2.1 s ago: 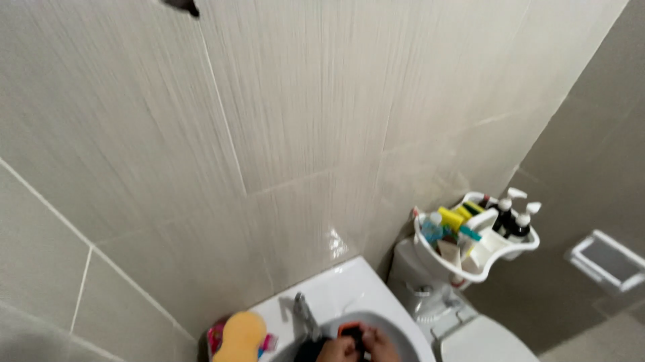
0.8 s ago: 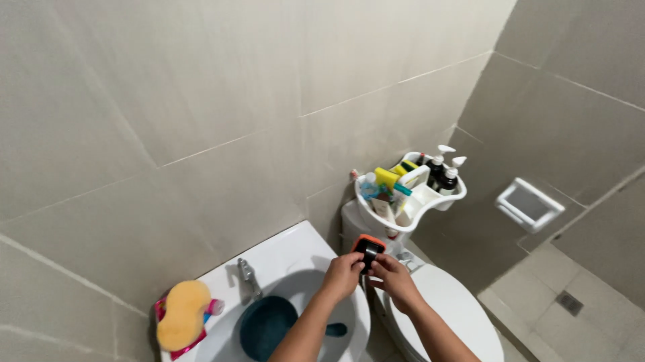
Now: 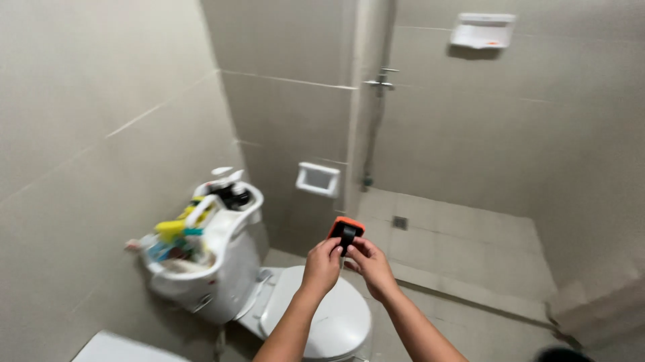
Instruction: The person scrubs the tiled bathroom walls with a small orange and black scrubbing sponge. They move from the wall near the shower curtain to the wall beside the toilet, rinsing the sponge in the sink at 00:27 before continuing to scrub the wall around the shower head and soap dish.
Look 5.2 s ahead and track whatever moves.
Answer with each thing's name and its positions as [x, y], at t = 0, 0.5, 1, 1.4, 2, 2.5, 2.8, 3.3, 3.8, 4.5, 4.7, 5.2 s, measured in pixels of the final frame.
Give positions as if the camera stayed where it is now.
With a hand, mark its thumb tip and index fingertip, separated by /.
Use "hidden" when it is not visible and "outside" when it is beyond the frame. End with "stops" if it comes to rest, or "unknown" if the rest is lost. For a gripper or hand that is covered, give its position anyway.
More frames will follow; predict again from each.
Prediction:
orange and black scrubbing sponge: [345, 235] [513, 293] [590, 277] [638, 221] outside outside outside outside outside outside outside outside
left hand: [339, 248]/[342, 239] [499, 300]/[506, 294] [570, 281]/[577, 276] [622, 228]/[627, 224] outside outside outside outside outside outside outside outside
right hand: [351, 246]/[348, 240] [512, 306]/[514, 296] [589, 287]/[591, 281] [630, 232]/[644, 226] outside outside outside outside outside outside outside outside

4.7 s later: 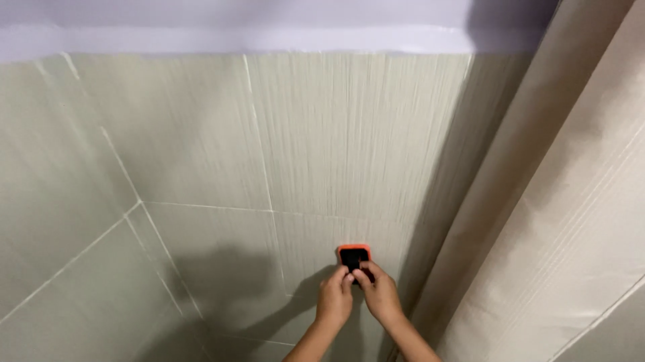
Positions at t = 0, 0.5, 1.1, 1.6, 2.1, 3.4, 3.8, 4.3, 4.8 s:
orange and black scrubbing sponge: [355, 263] [342, 249] [399, 220] [411, 246] [428, 235] [496, 120] [481, 196] [457, 240] [433, 267]
left hand: [349, 275]/[349, 282] [338, 260]/[338, 259] [396, 232]/[397, 235] [409, 258]/[405, 260] [427, 244]/[419, 247] [489, 131]/[484, 143] [480, 207]/[476, 217] [458, 254]/[456, 256] [437, 283]/[435, 283]
right hand: [356, 271]/[357, 269] [341, 256]/[343, 250] [402, 227]/[402, 221] [418, 255]/[408, 254] [433, 239]/[426, 237] [513, 124]/[500, 121] [491, 201]/[476, 198] [462, 247]/[451, 246] [438, 274]/[430, 274]

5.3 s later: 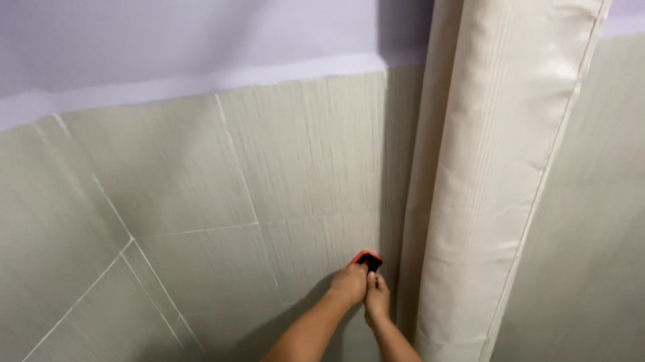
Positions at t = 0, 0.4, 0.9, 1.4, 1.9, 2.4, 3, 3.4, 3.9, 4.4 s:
orange and black scrubbing sponge: [366, 265] [350, 195] [316, 144] [313, 179] [316, 217] [324, 216] [282, 174] [288, 200] [308, 236] [317, 251]
left hand: [371, 273]/[364, 277] [348, 205]/[348, 205] [316, 157]/[315, 152] [312, 197]/[313, 193] [317, 233]/[316, 232] [321, 228]/[322, 230] [278, 190]/[279, 189] [286, 216]/[286, 217] [309, 250]/[307, 255] [315, 264]/[315, 268]
right hand: [372, 271]/[364, 274] [357, 196]/[360, 195] [320, 145]/[319, 145] [311, 183]/[313, 182] [315, 222]/[316, 222] [326, 217]/[324, 218] [282, 181]/[282, 179] [288, 208]/[286, 207] [308, 244]/[308, 242] [320, 257]/[321, 255]

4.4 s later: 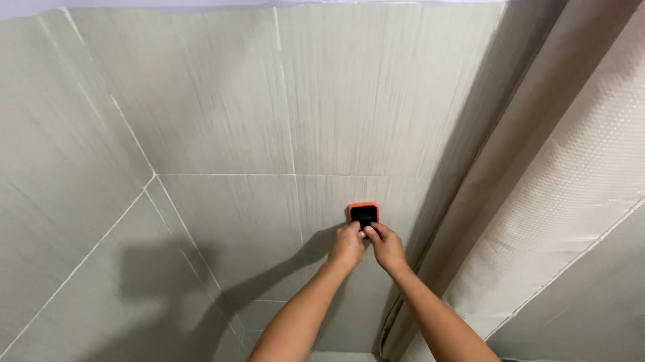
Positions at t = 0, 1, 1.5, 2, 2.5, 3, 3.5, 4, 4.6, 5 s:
orange and black scrubbing sponge: [364, 219] [328, 100] [314, 102] [319, 156] [326, 196] [342, 231] [363, 250] [377, 212] [322, 78] [251, 101]
left hand: [362, 233]/[361, 237] [324, 114]/[324, 114] [310, 117]/[310, 119] [314, 170]/[313, 176] [321, 210]/[321, 216] [336, 244]/[335, 252] [359, 261]/[362, 266] [375, 222]/[374, 224] [314, 92]/[317, 90] [247, 117]/[250, 117]
right hand: [367, 226]/[367, 223] [329, 105]/[328, 109] [315, 109]/[312, 113] [319, 164]/[316, 164] [328, 205]/[327, 204] [343, 239]/[340, 236] [368, 259]/[366, 254] [380, 217]/[377, 216] [323, 84]/[319, 88] [252, 106]/[254, 116]

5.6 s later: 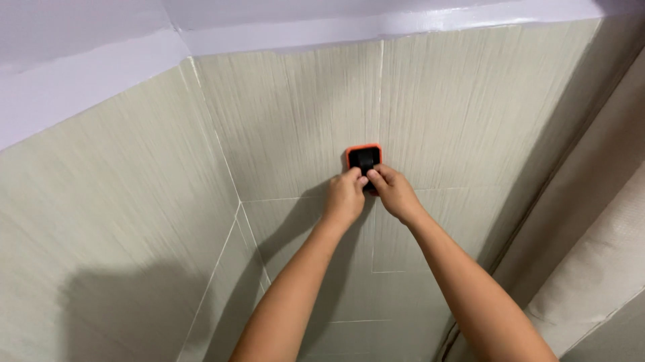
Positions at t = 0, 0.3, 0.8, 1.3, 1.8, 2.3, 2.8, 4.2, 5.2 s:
orange and black scrubbing sponge: [365, 166] [366, 188] [364, 240] [368, 258] [363, 209] [349, 121] [318, 101] [332, 250] [334, 171]
left hand: [364, 178]/[362, 184] [365, 201]/[362, 207] [361, 253]/[362, 256] [365, 271]/[365, 272] [361, 220]/[361, 218] [345, 132]/[345, 129] [316, 115]/[317, 117] [335, 262]/[335, 259] [336, 181]/[333, 181]
right hand: [367, 172]/[362, 177] [368, 195]/[364, 198] [367, 248]/[365, 246] [372, 264]/[368, 262] [365, 215]/[362, 212] [351, 121]/[346, 121] [321, 104]/[317, 113] [334, 256]/[331, 253] [338, 176]/[336, 178]

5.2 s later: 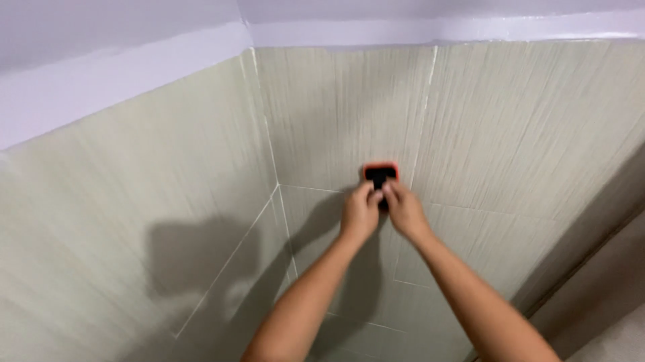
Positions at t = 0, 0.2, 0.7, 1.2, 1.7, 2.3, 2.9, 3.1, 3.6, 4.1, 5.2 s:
orange and black scrubbing sponge: [381, 183] [376, 129] [345, 106] [335, 157] [332, 219] [338, 259] [358, 205] [363, 151] [335, 83] [304, 116] [320, 243]
left hand: [381, 194]/[378, 193] [373, 138]/[371, 137] [344, 117]/[340, 123] [333, 169]/[329, 177] [331, 229]/[328, 235] [338, 271]/[338, 279] [358, 213]/[353, 221] [365, 158]/[359, 166] [333, 91]/[330, 96] [301, 127]/[300, 130] [317, 254]/[318, 256]
right hand: [384, 188]/[381, 191] [377, 130]/[375, 134] [349, 108]/[342, 117] [335, 162]/[333, 170] [332, 224]/[329, 226] [337, 265]/[335, 264] [356, 208]/[357, 213] [364, 152]/[365, 160] [333, 80]/[333, 93] [306, 120]/[307, 134] [318, 250]/[317, 251]

